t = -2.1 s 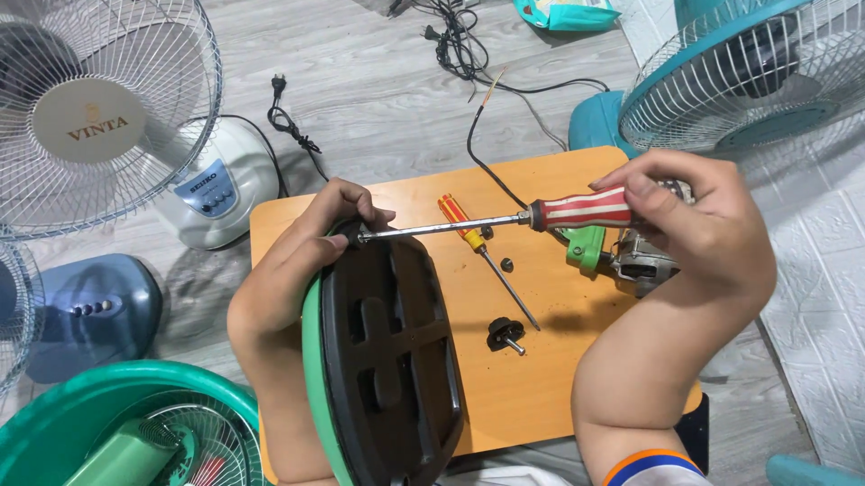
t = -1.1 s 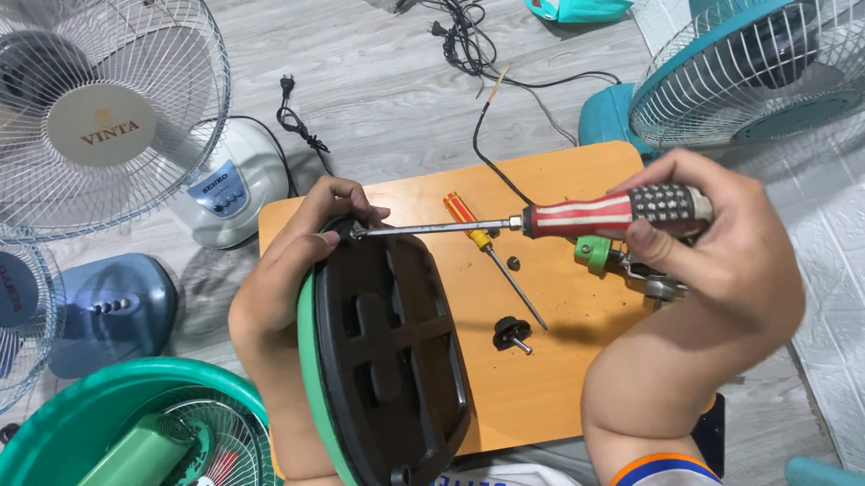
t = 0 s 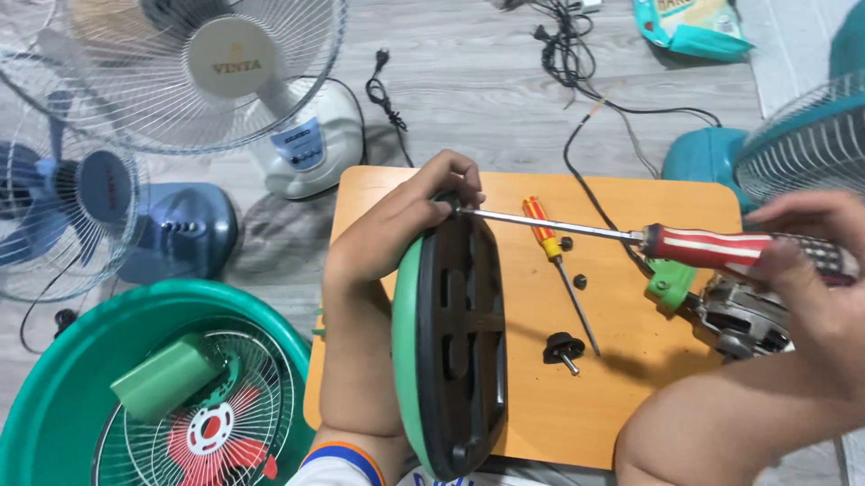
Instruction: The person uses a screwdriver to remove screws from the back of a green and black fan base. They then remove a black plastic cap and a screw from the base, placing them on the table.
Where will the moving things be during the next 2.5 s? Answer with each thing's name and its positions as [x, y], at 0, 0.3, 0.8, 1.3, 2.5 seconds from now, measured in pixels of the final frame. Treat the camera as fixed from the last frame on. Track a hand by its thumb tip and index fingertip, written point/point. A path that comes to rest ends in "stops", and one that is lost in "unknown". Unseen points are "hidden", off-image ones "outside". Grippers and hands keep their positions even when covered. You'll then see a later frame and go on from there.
green and black fan base: [451, 335] [445, 334] [455, 331] [466, 332] [477, 324]
screwdriver with American flag handle: [655, 242] [651, 245] [658, 235] [654, 229] [663, 269]
left hand: [436, 220]/[475, 188] [429, 217]/[468, 184] [437, 218]/[475, 188] [439, 214]/[477, 188] [448, 207]/[479, 213]
right hand: [766, 240]/[770, 211] [741, 299]/[787, 229] [783, 239]/[793, 204] [795, 210]/[803, 195] [715, 342]/[783, 333]

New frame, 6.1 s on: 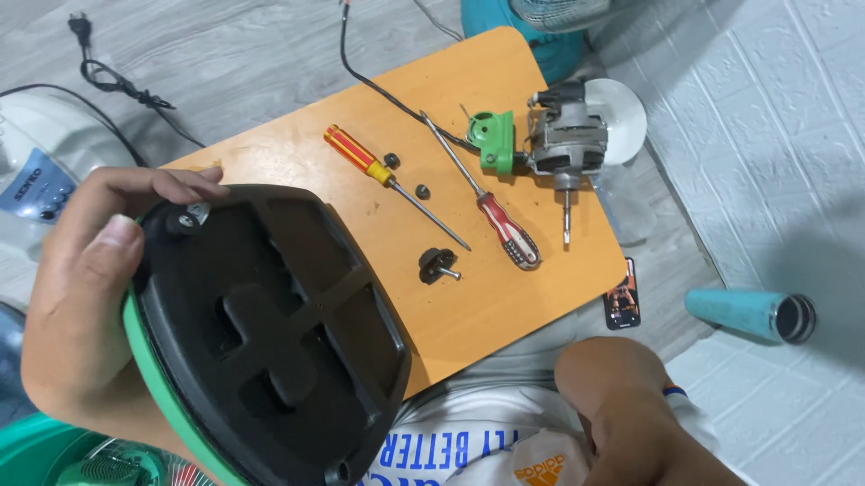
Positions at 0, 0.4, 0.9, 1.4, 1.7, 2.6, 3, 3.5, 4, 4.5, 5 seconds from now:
green and black fan base: [268, 331] [271, 320] [263, 318] [261, 320] [261, 331] [286, 275] [256, 295] [200, 298] [214, 237] [218, 207] [211, 214]
small black cap with screw: [422, 192] [422, 192] [422, 192] [414, 189] [420, 188] [442, 183] [439, 194] hidden hidden hidden hidden
left hand: [132, 225]/[187, 196] [134, 229]/[185, 201] [165, 320]/[128, 216] [194, 334]/[126, 212] [162, 338]/[113, 234] [388, 339]/[372, 327] [297, 396]/[247, 404] [203, 405]/[164, 373] [191, 321]/[158, 248] [188, 271]/[137, 178] [235, 331]/[179, 223]

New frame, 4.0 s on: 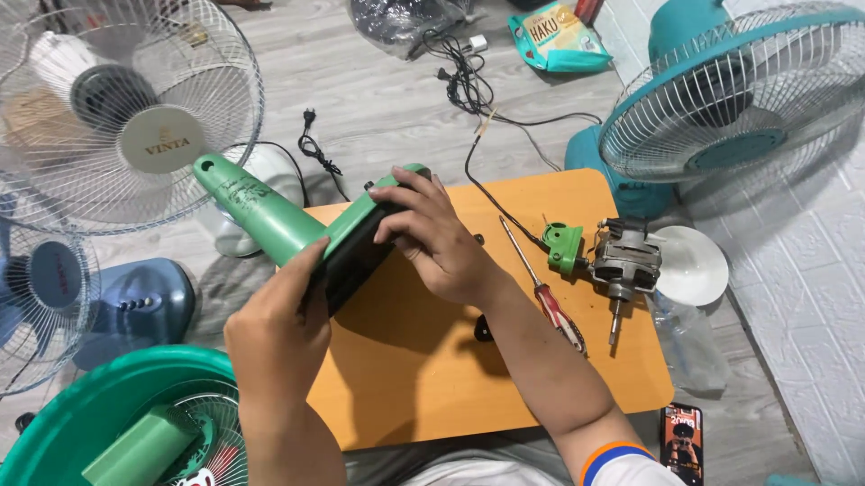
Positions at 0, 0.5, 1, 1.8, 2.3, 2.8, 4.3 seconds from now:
green and black fan base: [349, 246] [358, 228] [353, 231] [359, 216] stops
left hand: [313, 296]/[319, 241] [328, 261]/[327, 199] [341, 309]/[340, 229] [339, 341]/[339, 236] [336, 339]/[341, 230] [334, 336]/[339, 225] [323, 326]/[332, 286]
right hand: [398, 244]/[386, 241] [401, 218]/[391, 215] [390, 221]/[384, 221] [361, 296]/[350, 296] [351, 303]/[340, 302] [349, 303]/[343, 292] [351, 307]/[354, 286]

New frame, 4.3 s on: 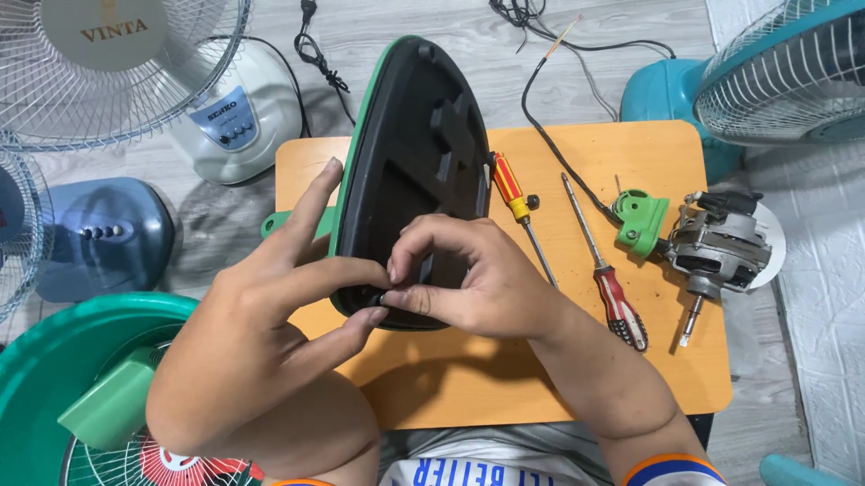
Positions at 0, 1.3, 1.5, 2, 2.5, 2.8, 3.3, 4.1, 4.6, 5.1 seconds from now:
green and black fan base: [412, 178] [418, 194] [420, 195] [416, 199] [410, 209] [410, 202] [418, 186] stops
screwdriver with American flag handle: [604, 271] [603, 270] [613, 273] [702, 325] [730, 320] [655, 257] [632, 246] [630, 247] [629, 241] [627, 236]
left hand: [362, 333]/[375, 283] [361, 324]/[366, 288] [362, 324]/[367, 289] [363, 328]/[370, 291] [362, 335]/[364, 302] [363, 330]/[362, 296] [369, 320]/[368, 285] [372, 317]/[374, 282] stops
right hand: [395, 304]/[402, 281] [600, 336]/[615, 288] [623, 335]/[632, 294] [801, 405]/[846, 387] outside outside [829, 185]/outside [829, 193]/[863, 182] [827, 177]/[856, 177] [823, 168]/[851, 165]

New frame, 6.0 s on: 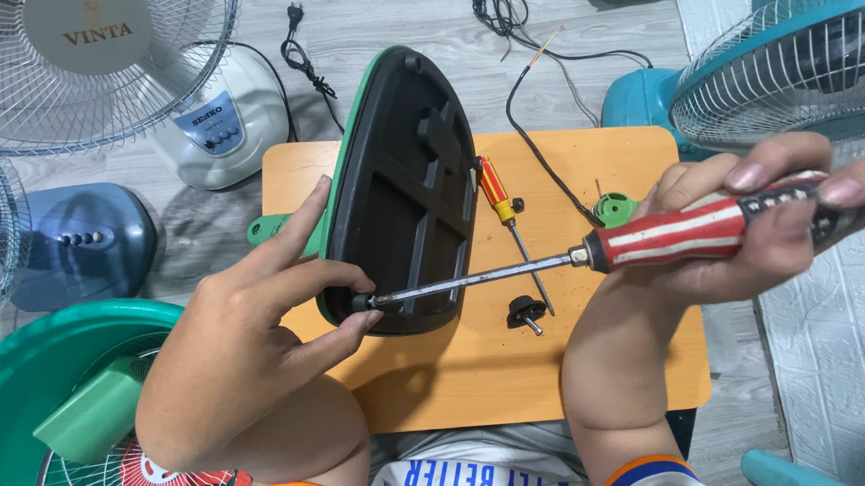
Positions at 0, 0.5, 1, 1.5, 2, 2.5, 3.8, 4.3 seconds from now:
screwdriver with American flag handle: [603, 251] [599, 260] [594, 327] [599, 277] [841, 255] [862, 241] [800, 334] [800, 316]
small black cap with screw: [362, 302] [354, 302] [361, 321] hidden hidden hidden [495, 340] [488, 320]
left hand: [356, 329]/[355, 295] [349, 330]/[346, 301] [345, 352]/[365, 292] [347, 345]/[355, 291] [365, 313]/[352, 245] [536, 308]/[524, 290] [482, 367]/[498, 331] [438, 342]/[484, 304]
right hand: [804, 208]/[814, 190] [766, 274]/[846, 204] [768, 326]/[676, 298] [736, 280]/[844, 233] outside outside outside outside

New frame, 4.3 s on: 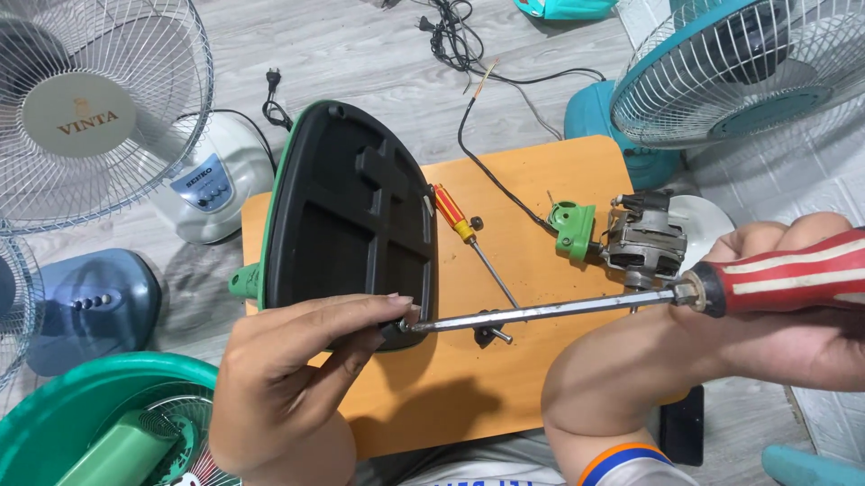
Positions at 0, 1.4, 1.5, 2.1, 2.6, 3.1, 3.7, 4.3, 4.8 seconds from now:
screwdriver with American flag handle: [705, 289] [747, 354] [752, 364] [727, 371] [704, 419] [725, 390] [559, 385] [509, 370] [509, 355]
small black cap with screw: [407, 321] [359, 305] [357, 306] [362, 324] [353, 331] [379, 344] [436, 387] [438, 368] [439, 364]
left hand: [367, 346]/[396, 307] [360, 321]/[345, 287] [359, 325]/[342, 292] [364, 343]/[354, 304] [357, 352]/[346, 313] [382, 369]/[372, 326] [418, 437]/[405, 391] [431, 414]/[405, 378] [428, 402]/[404, 374]
right hand: outside/[807, 297] outside/[845, 381] outside/[850, 362] [856, 462]/[818, 416] [801, 419]/[789, 421] [810, 359]/[777, 356] [454, 382]/[509, 349] [434, 356]/[446, 368] [434, 347]/[444, 363]

